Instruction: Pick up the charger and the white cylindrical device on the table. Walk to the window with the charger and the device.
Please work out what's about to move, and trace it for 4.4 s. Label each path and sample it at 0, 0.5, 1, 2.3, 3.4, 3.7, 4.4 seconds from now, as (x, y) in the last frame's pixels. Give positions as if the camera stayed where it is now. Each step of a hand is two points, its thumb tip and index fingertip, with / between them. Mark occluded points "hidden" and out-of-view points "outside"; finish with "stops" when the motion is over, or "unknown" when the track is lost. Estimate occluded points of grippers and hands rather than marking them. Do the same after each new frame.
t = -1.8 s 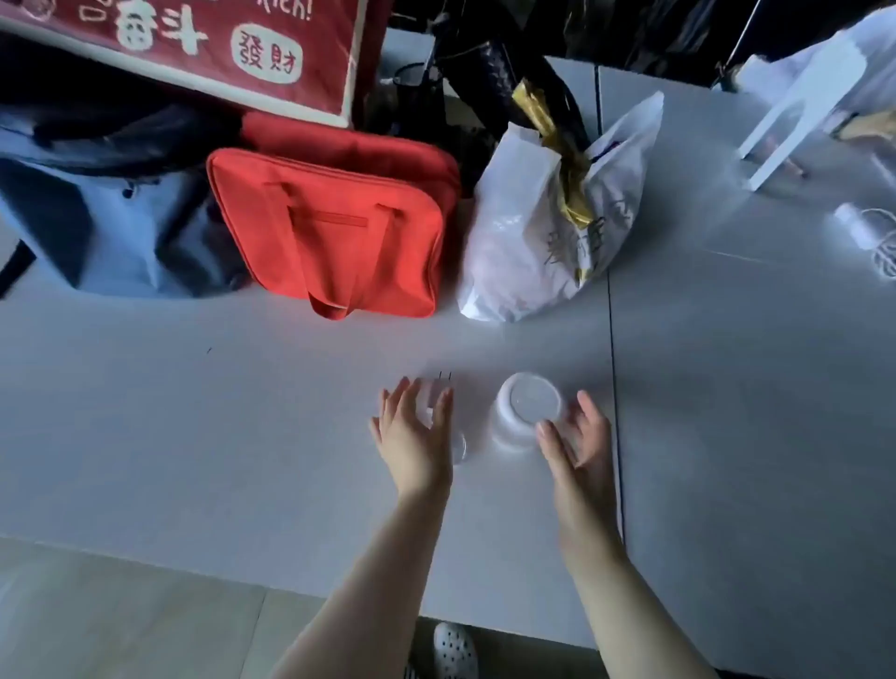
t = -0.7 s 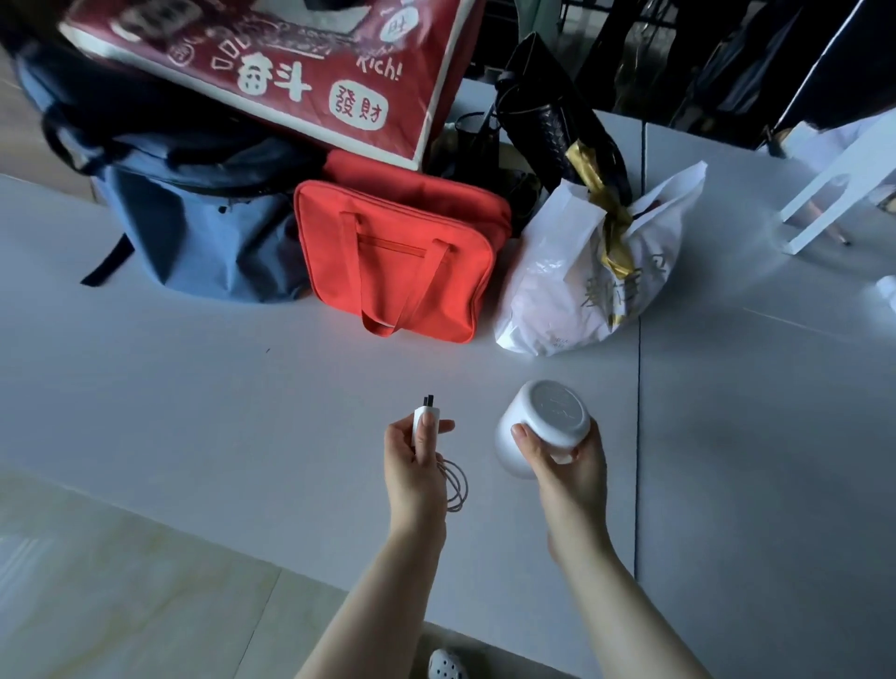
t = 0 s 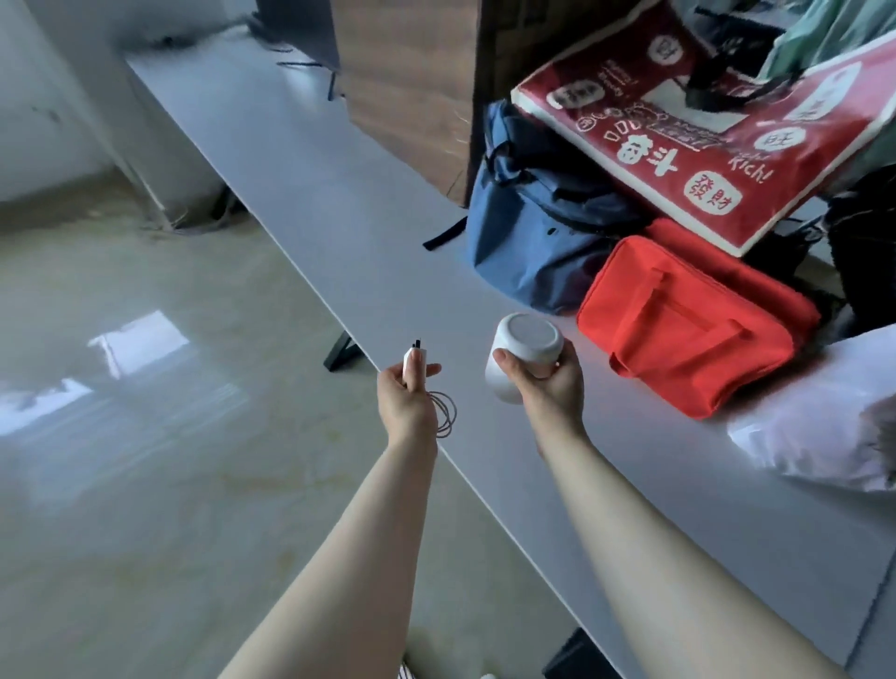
white charger with cable: (414, 365) (196, 314) (72, 264) outside outside outside outside
white cylindrical device: (524, 356) (317, 269) (197, 203) outside outside outside outside
left hand: (410, 347)/(425, 362) (187, 295)/(204, 309) (60, 248)/(79, 264) outside outside outside outside
right hand: (495, 352)/(527, 333) (273, 268)/(328, 249) (156, 206)/(201, 185) outside outside outside outside

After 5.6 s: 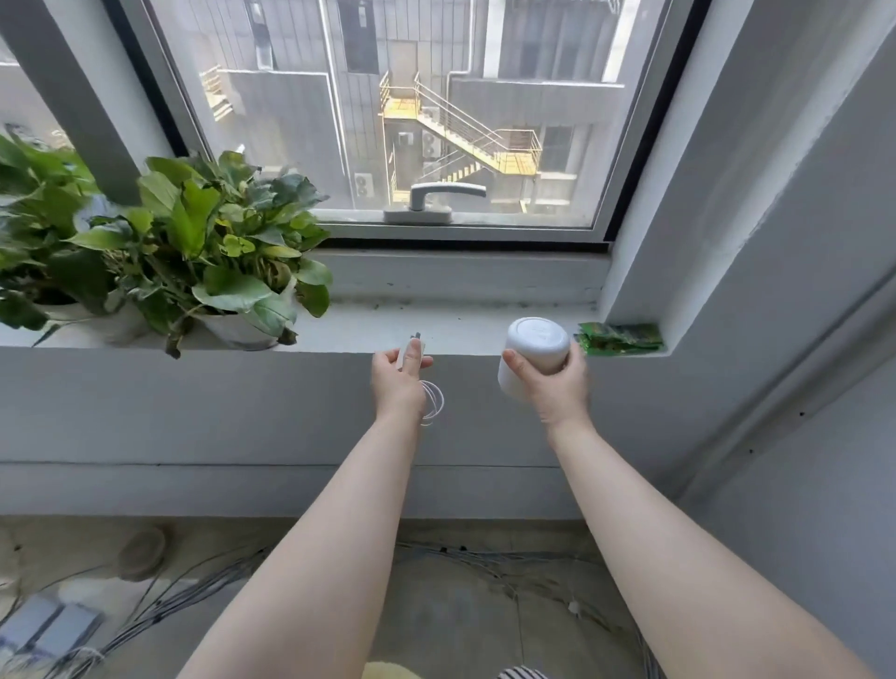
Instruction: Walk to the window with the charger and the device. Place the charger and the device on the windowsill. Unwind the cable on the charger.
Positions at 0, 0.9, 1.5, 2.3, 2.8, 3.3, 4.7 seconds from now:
white charger with cable: (410, 354) (391, 289) (394, 295) (395, 296) (401, 298) (402, 291) (396, 287)
white cylindrical device: (533, 356) (476, 293) (482, 299) (481, 302) (475, 286) stops
left hand: (412, 336)/(406, 351) (392, 276)/(392, 287) (393, 283)/(393, 293) (396, 283)/(395, 293) (398, 302)/(411, 299) (401, 295)/(414, 292) (397, 289)/(410, 291)
right hand: (501, 351)/(538, 339) (451, 297)/(480, 284) (456, 303)/(487, 289) (463, 308)/(503, 286) (419, 300)/(424, 286) (421, 307)/(424, 304) (436, 305)/(424, 305)

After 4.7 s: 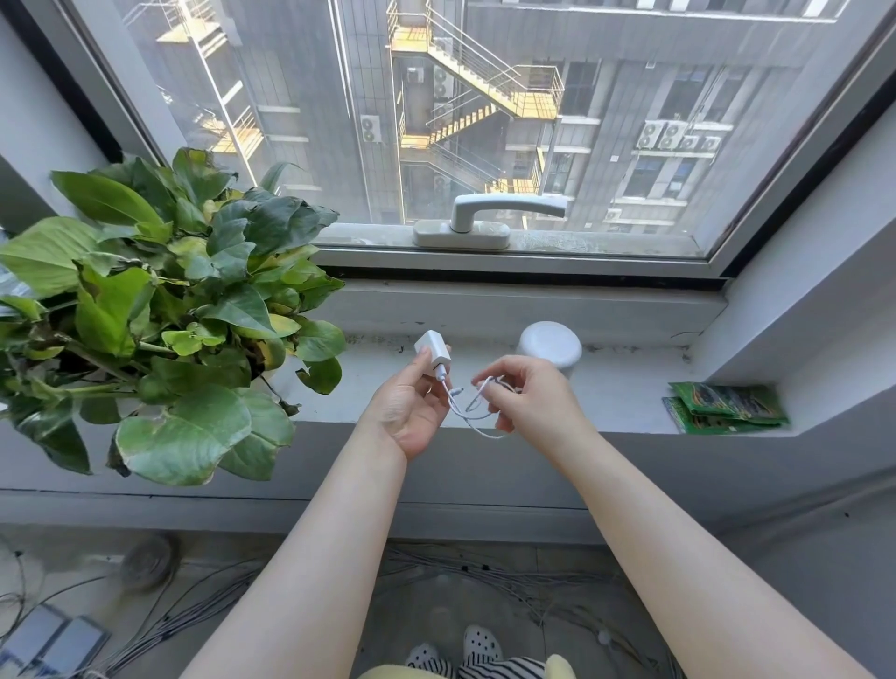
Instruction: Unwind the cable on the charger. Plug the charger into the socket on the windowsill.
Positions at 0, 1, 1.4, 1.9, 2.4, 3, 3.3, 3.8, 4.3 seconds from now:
white charger with cable: (434, 351) (436, 361) (426, 346) (391, 343) (429, 342) (444, 348) stops
left hand: (434, 350)/(452, 352) (436, 356)/(446, 358) (430, 343)/(428, 346) (394, 338)/(398, 341) (433, 340)/(432, 338) (450, 350)/(439, 347) (451, 343)/(434, 343) (441, 345)/(433, 350) (440, 345)/(432, 351)
right hand: (492, 385)/(474, 382) (512, 339)/(501, 359) (524, 354)/(493, 370) (538, 352)/(529, 338) (483, 379)/(471, 388) (481, 369)/(470, 366) (478, 371)/(478, 359) (479, 379)/(472, 366) (480, 383)/(474, 372)

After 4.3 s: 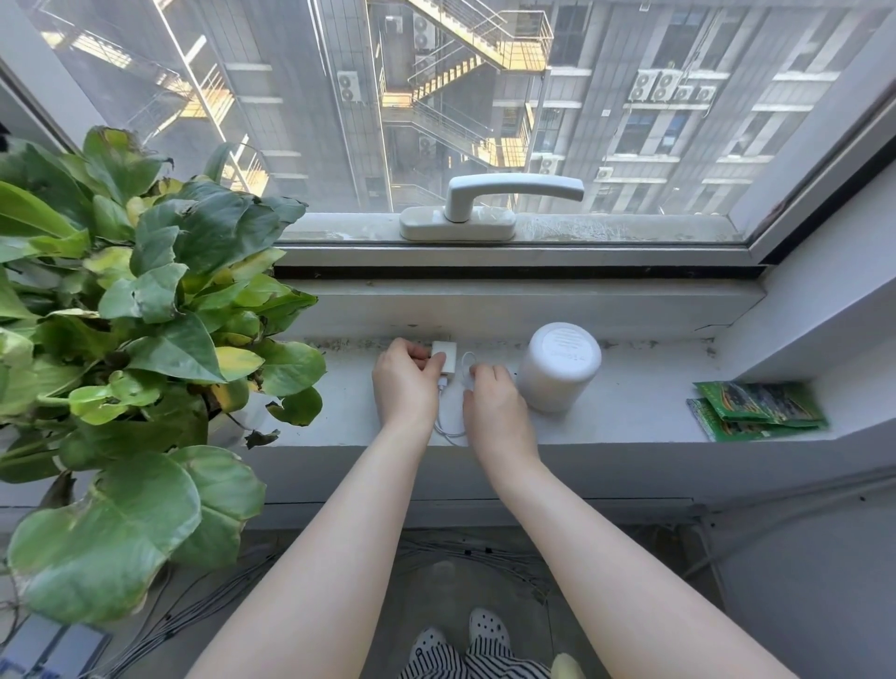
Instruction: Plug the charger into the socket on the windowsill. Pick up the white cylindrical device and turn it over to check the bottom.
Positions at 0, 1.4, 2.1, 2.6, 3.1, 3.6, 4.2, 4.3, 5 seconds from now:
white cylindrical device: (559, 365) (559, 365) (559, 365) (567, 364) (572, 371) (571, 383) (576, 381) (580, 384) (580, 370)
left hand: (437, 351)/(428, 358) (441, 352)/(429, 365) (550, 390)/(525, 341) (565, 372)/(544, 335) (569, 356)/(543, 340) (566, 335)/(535, 359) (563, 331)/(546, 378) (564, 332)/(548, 383) (573, 366)/(555, 372)
right hand: (483, 391)/(476, 377) (475, 400)/(480, 373) (595, 388)/(608, 334) (566, 376)/(573, 335) (582, 359)/(570, 340) (575, 352)/(560, 362) (605, 360)/(571, 340) (606, 369)/(568, 338) (607, 335)/(559, 358)

